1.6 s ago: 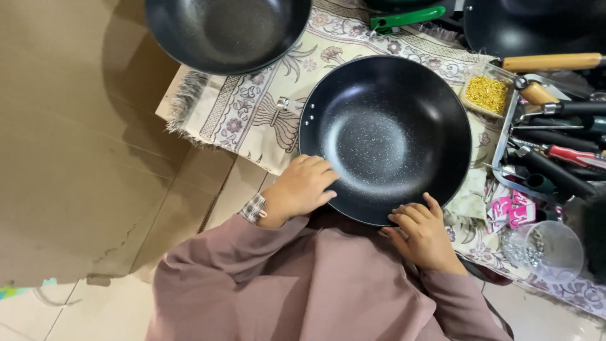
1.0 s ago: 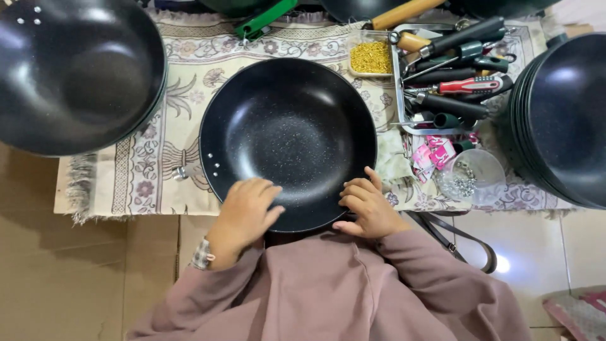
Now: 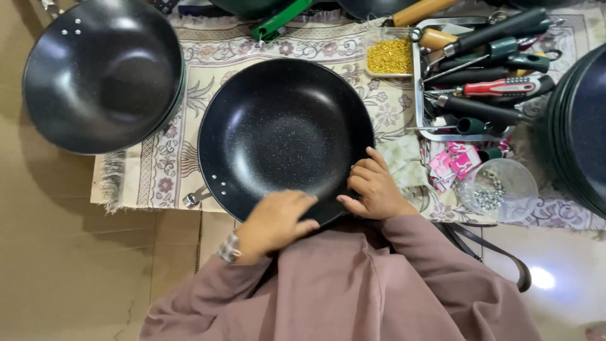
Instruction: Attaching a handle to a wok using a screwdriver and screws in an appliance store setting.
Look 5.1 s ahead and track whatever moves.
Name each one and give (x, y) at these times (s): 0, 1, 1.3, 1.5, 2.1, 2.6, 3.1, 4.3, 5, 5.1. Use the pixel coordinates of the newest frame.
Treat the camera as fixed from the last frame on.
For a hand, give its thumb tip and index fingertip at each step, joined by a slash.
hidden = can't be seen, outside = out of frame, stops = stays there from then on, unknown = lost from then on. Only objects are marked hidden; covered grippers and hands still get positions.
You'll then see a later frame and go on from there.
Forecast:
black speckled wok: (286, 145) (284, 143) (287, 143) (289, 142) (278, 144) (269, 148) (267, 154) (263, 149) stops
left hand: (318, 222)/(315, 198) (304, 224)/(303, 216) (295, 227)/(296, 211) (244, 203)/(238, 186) (290, 257)/(295, 236) (300, 247)/(303, 217) (315, 250)/(331, 219) (371, 172)/(372, 153) (370, 167)/(371, 152) (370, 165)/(372, 151)
right hand: (336, 197)/(353, 189) (368, 209)/(373, 197) (367, 211)/(369, 201) (365, 208)/(367, 195) (351, 201)/(350, 188) (363, 241)/(366, 220) (381, 201)/(378, 190) (457, 155)/(459, 143) (509, 71)/(512, 65) (501, 63)/(502, 55)

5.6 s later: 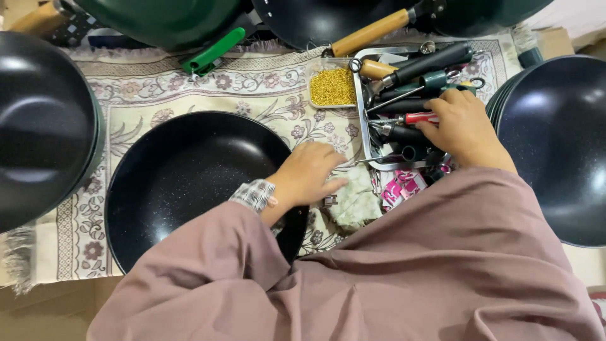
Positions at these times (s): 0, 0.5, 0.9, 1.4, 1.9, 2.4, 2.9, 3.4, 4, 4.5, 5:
black tubular handle grip: (403, 106) (403, 106) (406, 106) (413, 109) (452, 189) (398, 257) (388, 250) (380, 243) (377, 246) (374, 245) (383, 244)
left hand: (347, 182)/(344, 162) (347, 165)/(345, 150) (345, 163)/(344, 149) (331, 184)/(332, 171) (303, 206)/(304, 190) (321, 206)/(328, 189) (326, 239)/(331, 224) (326, 239)/(332, 230) (324, 246)/(329, 237) (324, 245)/(329, 237) (329, 247)/(330, 234)
right hand: (420, 124)/(427, 103) (427, 108)/(435, 92) (415, 112)/(431, 98) (410, 118)/(426, 102) (459, 189)/(489, 181) (421, 262)/(426, 245) (414, 256)/(414, 240) (407, 247)/(402, 230) (406, 253)/(405, 234) (402, 250)/(400, 234) (412, 245)/(405, 231)

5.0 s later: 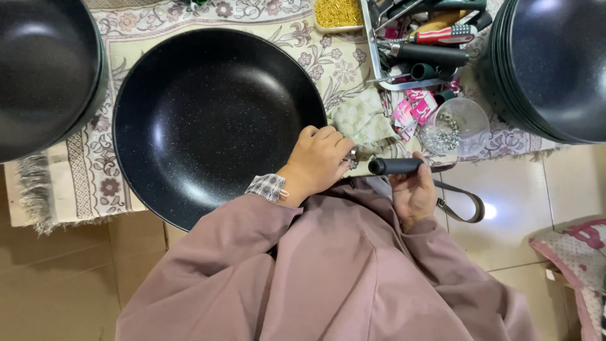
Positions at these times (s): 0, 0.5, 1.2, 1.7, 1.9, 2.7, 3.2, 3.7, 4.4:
black tubular handle grip: (396, 166) (393, 160) (382, 152) (386, 155) (382, 155) (379, 150) (382, 150) (379, 144) (373, 137)
left hand: (346, 163)/(347, 148) (340, 159)/(340, 143) (336, 161)/(340, 142) (336, 161)/(339, 143) (336, 161)/(339, 143) (336, 157)/(337, 142) (334, 158)/(338, 139) (334, 156)/(339, 136) (330, 151)/(340, 115)
right hand: (424, 166)/(416, 155) (425, 161)/(418, 157) (416, 152)/(410, 151) (417, 157)/(408, 152) (415, 156)/(407, 150) (410, 154)/(404, 150) (417, 152)/(416, 143) (416, 144)/(416, 134) (403, 135)/(409, 126)

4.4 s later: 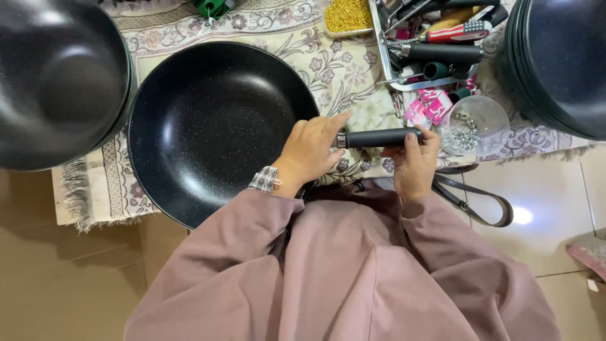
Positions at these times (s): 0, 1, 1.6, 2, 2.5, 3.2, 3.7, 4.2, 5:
black speckled wok: (224, 137) (220, 144) (224, 146) (225, 154) (226, 152) (227, 151) (233, 139) (234, 128) (235, 130)
black tubular handle grip: (383, 138) (376, 137) (371, 127) (372, 135) (376, 133) (381, 135) (385, 154) stops
left hand: (339, 153)/(346, 117) (348, 151)/(345, 131) (343, 140)/(335, 128) (346, 150)/(336, 141) (344, 156)/(345, 127) (329, 169)/(332, 129) (325, 171)/(347, 148) (327, 171)/(343, 129) (320, 176)/(322, 128)
right hand: (414, 136)/(420, 126) (407, 137)/(404, 123) (399, 126)/(394, 125) (402, 132)/(397, 131) (403, 132)/(397, 132) (417, 138)/(420, 121) (418, 162)/(424, 146) (414, 162)/(422, 146) (412, 163)/(420, 148)

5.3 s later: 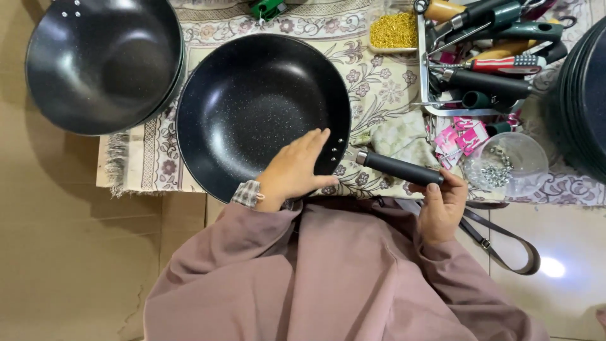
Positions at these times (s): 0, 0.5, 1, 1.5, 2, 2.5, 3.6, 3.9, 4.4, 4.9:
black tubular handle grip: (403, 170) (407, 170) (404, 168) (401, 169) (396, 178) (391, 181) (385, 186) (386, 189) (383, 201) (381, 201)
left hand: (338, 180)/(329, 130) (368, 192)/(387, 146) (406, 173)/(420, 161) (396, 177)/(412, 160) (389, 187)/(407, 169) (387, 192)/(402, 176) (380, 196)/(393, 181) (380, 195)/(391, 184) (374, 194)/(387, 193) (379, 196)/(383, 191)
right hand: (434, 185)/(445, 171) (433, 184)/(444, 173) (428, 184)/(439, 170) (439, 185)/(451, 168) (479, 112)/(476, 100) (470, 101)/(466, 102) (455, 95)/(451, 89) (457, 114)/(450, 111) (464, 242)/(459, 228) (434, 236)/(435, 238)

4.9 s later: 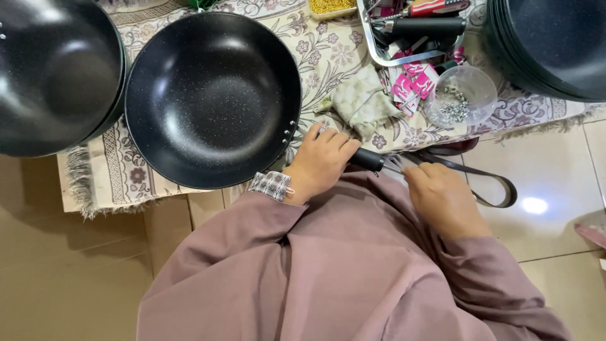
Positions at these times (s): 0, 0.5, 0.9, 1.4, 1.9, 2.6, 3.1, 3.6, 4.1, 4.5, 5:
black speckled wok: (213, 100) (211, 101) (210, 98) (211, 99) (215, 94) (224, 89) (223, 89) (219, 91) stops
left hand: (350, 150)/(353, 144) (364, 178)/(376, 148) (389, 169)/(380, 162) (387, 171)/(381, 164) (390, 169)/(381, 168) (392, 163)/(388, 161) (379, 172)/(386, 147) (377, 174)/(383, 150) stops
right hand: (410, 176)/(411, 178) (384, 173)/(393, 160) (393, 167)/(390, 150) (396, 168)/(386, 149) (399, 159)/(398, 148) (402, 191)/(409, 168) (393, 184)/(404, 163) (391, 180)/(399, 159) (392, 174)/(393, 162) (417, 184)/(418, 179) (410, 177)/(417, 168)

